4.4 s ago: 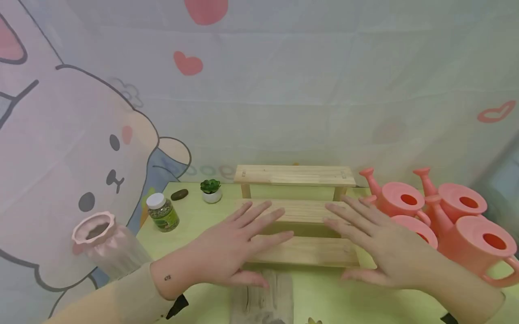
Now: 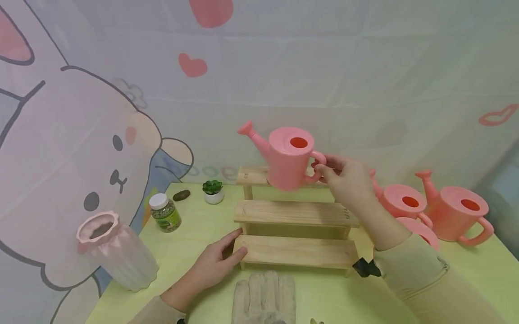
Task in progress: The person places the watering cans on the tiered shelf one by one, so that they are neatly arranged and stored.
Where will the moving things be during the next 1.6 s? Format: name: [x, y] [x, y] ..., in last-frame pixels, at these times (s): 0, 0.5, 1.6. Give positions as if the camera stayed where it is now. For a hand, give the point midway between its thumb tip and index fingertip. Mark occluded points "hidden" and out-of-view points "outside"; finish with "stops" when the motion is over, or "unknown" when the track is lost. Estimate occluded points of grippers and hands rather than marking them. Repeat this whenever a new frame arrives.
pink watering can: [289, 158] [269, 153] hidden
right hand: [308, 162] [288, 156] unknown

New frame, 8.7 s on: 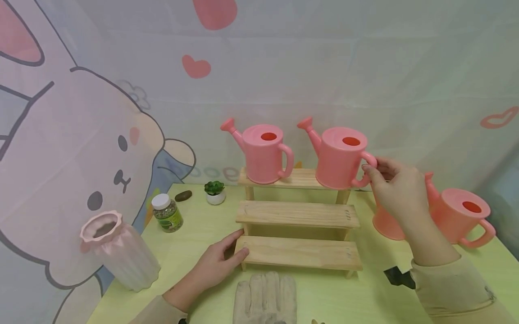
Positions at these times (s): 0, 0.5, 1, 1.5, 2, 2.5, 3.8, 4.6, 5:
pink watering can: [460, 215] [460, 215] [460, 215] [460, 215] [460, 215] [458, 215] [477, 190] [422, 167] [331, 185]
right hand: [357, 161] [370, 164] [423, 181] [463, 197] [473, 212] [471, 220] [482, 205] [433, 197] [356, 207]

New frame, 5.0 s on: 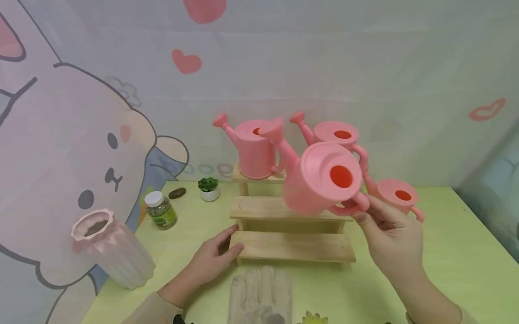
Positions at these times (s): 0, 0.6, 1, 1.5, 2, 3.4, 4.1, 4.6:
pink watering can: [321, 178] [272, 188] [264, 189] [260, 188] [259, 193] stops
right hand: [347, 200] [293, 200] [283, 198] [279, 195] [276, 199] [357, 179] [404, 189] [410, 199]

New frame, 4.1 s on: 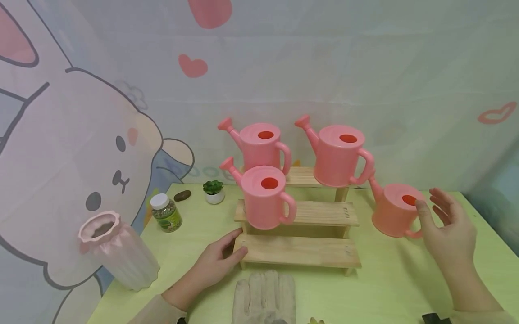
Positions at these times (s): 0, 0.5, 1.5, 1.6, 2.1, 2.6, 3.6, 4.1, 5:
pink watering can: [397, 210] [397, 210] [397, 210] [398, 211] [400, 210] [418, 188] [445, 166] [376, 188] [343, 206]
right hand: [412, 193] [418, 204] [410, 216] [408, 218] [408, 220] [421, 207] [435, 208] [388, 220] [355, 226]

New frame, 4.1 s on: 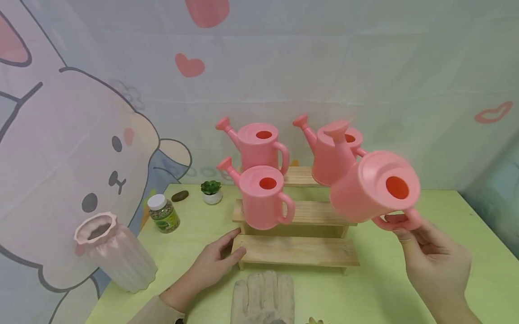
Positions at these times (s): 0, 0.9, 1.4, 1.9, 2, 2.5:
pink watering can: [375, 187] [342, 205] [341, 206] [339, 204] [339, 204] hidden
right hand: [386, 219] [354, 225] [353, 224] [352, 220] [352, 219] unknown

